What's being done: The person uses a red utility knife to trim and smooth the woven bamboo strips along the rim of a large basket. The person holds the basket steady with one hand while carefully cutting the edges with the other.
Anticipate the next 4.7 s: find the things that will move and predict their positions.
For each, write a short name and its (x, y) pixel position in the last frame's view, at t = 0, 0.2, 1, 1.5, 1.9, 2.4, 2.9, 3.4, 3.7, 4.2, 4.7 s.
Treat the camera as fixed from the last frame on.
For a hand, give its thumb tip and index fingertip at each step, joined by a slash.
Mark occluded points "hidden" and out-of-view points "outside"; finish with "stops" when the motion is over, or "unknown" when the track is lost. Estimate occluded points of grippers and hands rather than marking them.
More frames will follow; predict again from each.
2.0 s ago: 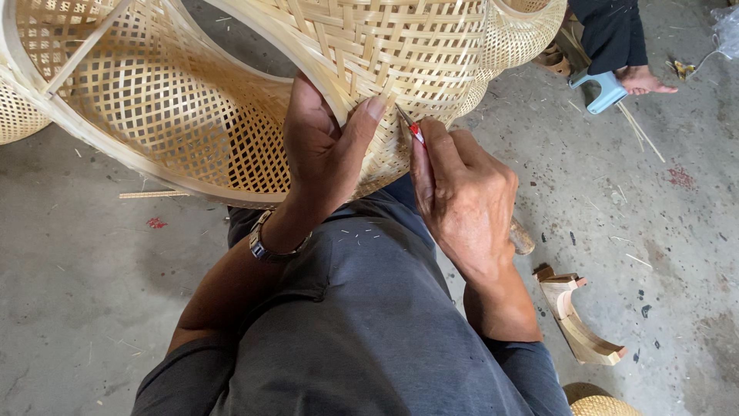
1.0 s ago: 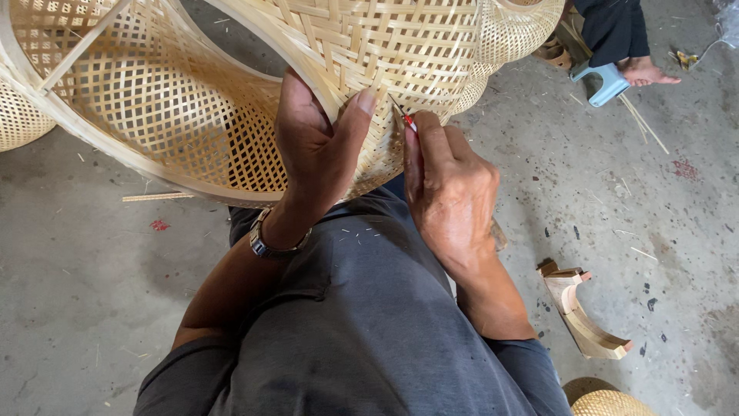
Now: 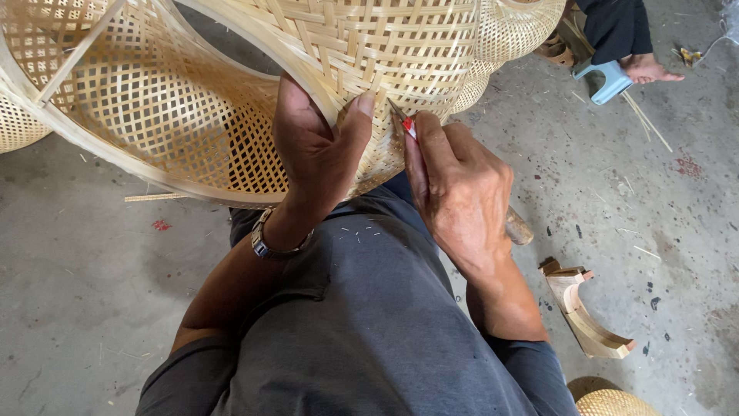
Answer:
large woven bamboo basket: (242, 92) (244, 92) (243, 90) (244, 95) (242, 94) (243, 91) (243, 90) (223, 90) (224, 89) (225, 89) (241, 73)
knife with red wrapping: (410, 127) (415, 124) (439, 147) (427, 161) (430, 159) (423, 155) (420, 150) (462, 145) (450, 154) (444, 139) (484, 126)
left hand: (364, 99)/(339, 64) (366, 99)/(341, 69) (367, 120)/(319, 75) (367, 124)/(315, 80) (367, 123)/(315, 71) (367, 123)/(315, 71) (363, 122)/(318, 72) (331, 80)/(301, 57) (331, 83)/(298, 58) (329, 87)/(299, 64) (287, 79)/(242, 16)
right hand: (408, 134)/(418, 116) (411, 129)/(417, 119) (434, 146)/(431, 124) (401, 155)/(403, 128) (394, 164)/(398, 117) (395, 156)/(399, 116) (383, 147)/(396, 115) (467, 145)/(452, 113) (404, 147)/(428, 111) (393, 136)/(422, 110) (457, 116)/(462, 95)

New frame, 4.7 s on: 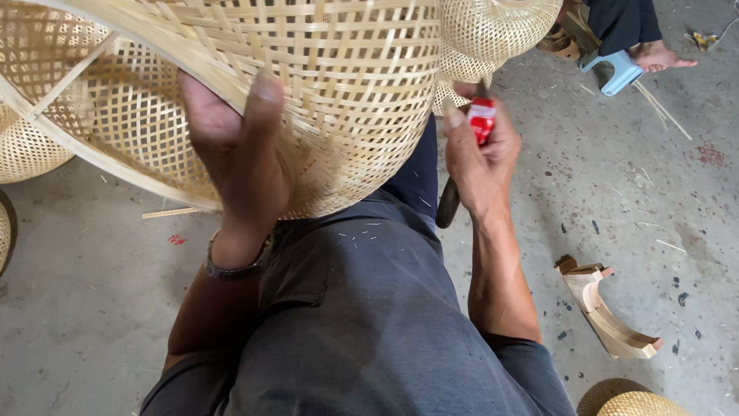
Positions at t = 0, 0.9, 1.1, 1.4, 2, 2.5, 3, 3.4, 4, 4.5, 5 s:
large woven bamboo basket: (225, 83) (220, 80) (221, 85) (222, 85) (224, 81) (209, 101) (223, 102) stops
knife with red wrapping: (479, 121) (424, 142) (423, 145) (420, 155) (415, 158) (442, 150) (395, 143) stops
left hand: (269, 87)/(224, 27) (280, 82)/(240, 39) (282, 91)/(248, 51) (285, 91)/(247, 48) (294, 93)/(261, 55) (312, 96)/(284, 68) (343, 102)/(304, 78) (346, 102)/(307, 79) (329, 97)/(306, 86) (335, 110)/(300, 72) (329, 100)/(309, 86)
right hand: (450, 113)/(455, 91) (415, 125)/(419, 98) (410, 123)/(417, 97) (405, 131)/(414, 106) (404, 133)/(410, 109) (427, 149)/(431, 121) (398, 153)/(409, 132) stops

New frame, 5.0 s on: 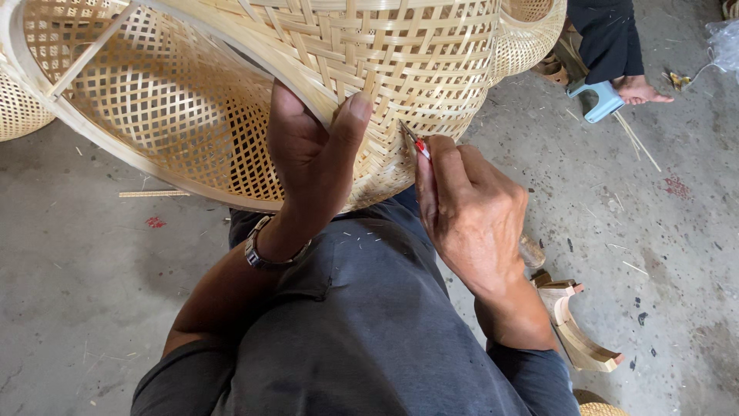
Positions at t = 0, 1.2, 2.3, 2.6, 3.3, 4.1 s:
knife with red wrapping: (421, 148) (423, 143) (419, 148) (421, 153) (445, 155) (445, 167)
left hand: (357, 102)/(338, 86) (365, 108)/(344, 80) (364, 96)/(339, 81) (374, 101)/(340, 74) (373, 102)/(336, 72) (358, 107)/(331, 72)
right hand: (419, 155)/(429, 143) (421, 147)/(433, 137) (416, 154)/(430, 138) (418, 156)/(427, 141) (396, 149)/(413, 121) (398, 153)/(411, 122)

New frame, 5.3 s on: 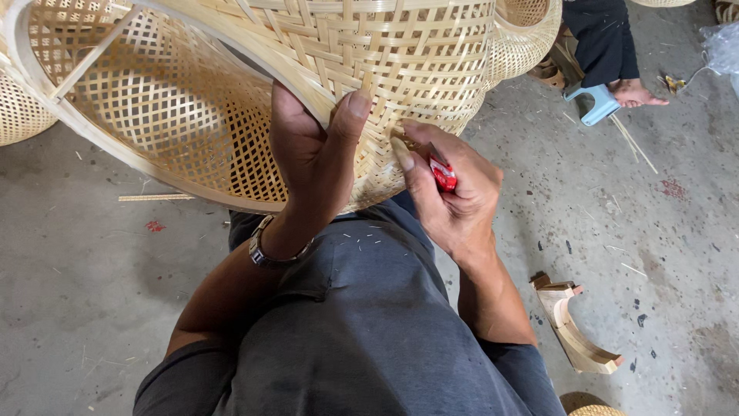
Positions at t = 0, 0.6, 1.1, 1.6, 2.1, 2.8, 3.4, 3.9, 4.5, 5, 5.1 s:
large woven bamboo basket: (251, 95) (247, 96) (252, 95) (253, 81) (282, 81) (290, 99) (292, 100) (290, 99) (282, 98) (270, 101) (267, 101)
knife with red wrapping: (442, 174) (412, 177) (474, 159) (484, 147) (461, 168) (468, 170) (457, 167) (446, 165) (433, 163) (455, 171) (443, 175)
left hand: (356, 100)/(332, 73) (329, 85)/(357, 75) (356, 37)/outside outside (385, 28)/(402, 31) (382, 47)/(402, 39) (375, 50)/(386, 28) (377, 57)/(383, 34) (375, 85)/(359, 33) (373, 83)/(340, 25) (370, 76)/(328, 11)
right hand: (406, 153)/(413, 128) (395, 161)/(416, 110) (442, 133)/(477, 96) (450, 132)/(487, 101) (432, 153)/(462, 124) (477, 152)/(458, 142) (457, 164)/(449, 159) (446, 166)/(437, 161) (425, 167)/(432, 152) (448, 169)/(444, 165) (437, 173)/(433, 167)

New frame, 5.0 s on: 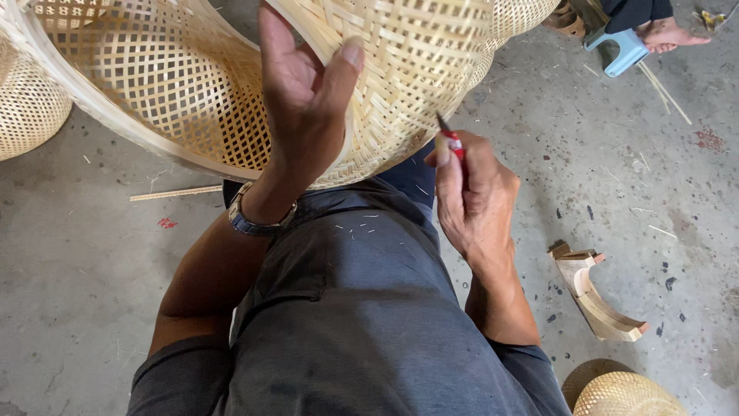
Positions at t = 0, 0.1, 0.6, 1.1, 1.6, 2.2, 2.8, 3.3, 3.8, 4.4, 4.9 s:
knife with red wrapping: (454, 146) (440, 150) (421, 140) (417, 129) (417, 125) (419, 126) (414, 132) (424, 139) (419, 139) (418, 127) (422, 124)
left hand: (353, 53)/outside (349, 46)/outside (365, 58)/outside (372, 58)/outside (371, 59)/outside (381, 70)/outside (381, 71)/outside (382, 71)/outside (377, 74)/(336, 14) (383, 79)/(345, 26) (382, 79)/(345, 26)
right hand: (445, 144)/(442, 140) (433, 149)/(429, 142) (417, 146)/(421, 124) (417, 142)/(423, 116) (418, 141)/(427, 111) (419, 135)/(424, 111) (403, 148)/(418, 89) (413, 132)/(417, 101) (416, 151)/(430, 137) (418, 143)/(426, 128) (423, 138)/(429, 116)

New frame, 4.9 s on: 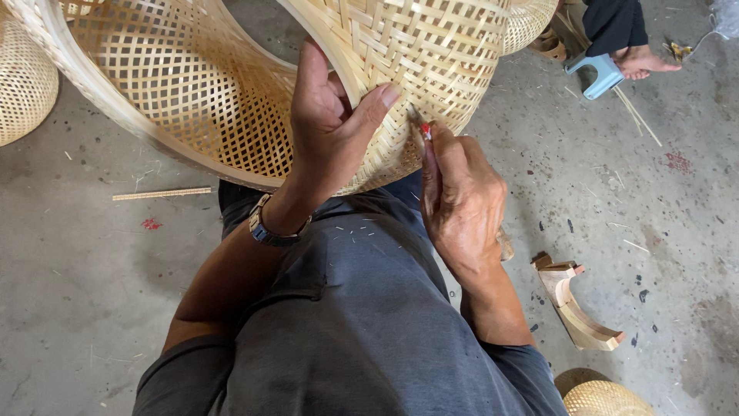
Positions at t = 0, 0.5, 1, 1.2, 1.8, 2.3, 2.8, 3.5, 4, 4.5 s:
large woven bamboo basket: (260, 88) (261, 92) (271, 94) (275, 94) (270, 85) (274, 74) (263, 89) (256, 109) (255, 111) (251, 103)
knife with red wrapping: (426, 132) (438, 144) (448, 135) (442, 137) (446, 132) (500, 134) (485, 155) (455, 107) (437, 104) (437, 114)
left hand: (390, 87)/(357, 35) (384, 90)/(352, 32) (366, 73)/(377, 43) (373, 76)/(384, 46) (354, 60)/(361, 6) (336, 10)/outside (368, 15)/(391, 2) (361, 40)/outside (361, 43)/(384, 1) (361, 37)/outside
right hand: (427, 145)/(434, 125) (438, 153)/(436, 149) (450, 143)/(444, 141) (442, 145)/(443, 140) (448, 142)/(454, 130) (475, 127)/(501, 87) (440, 151)/(466, 119) (416, 145)/(414, 89) (409, 136)/(402, 82) (410, 138)/(412, 96)

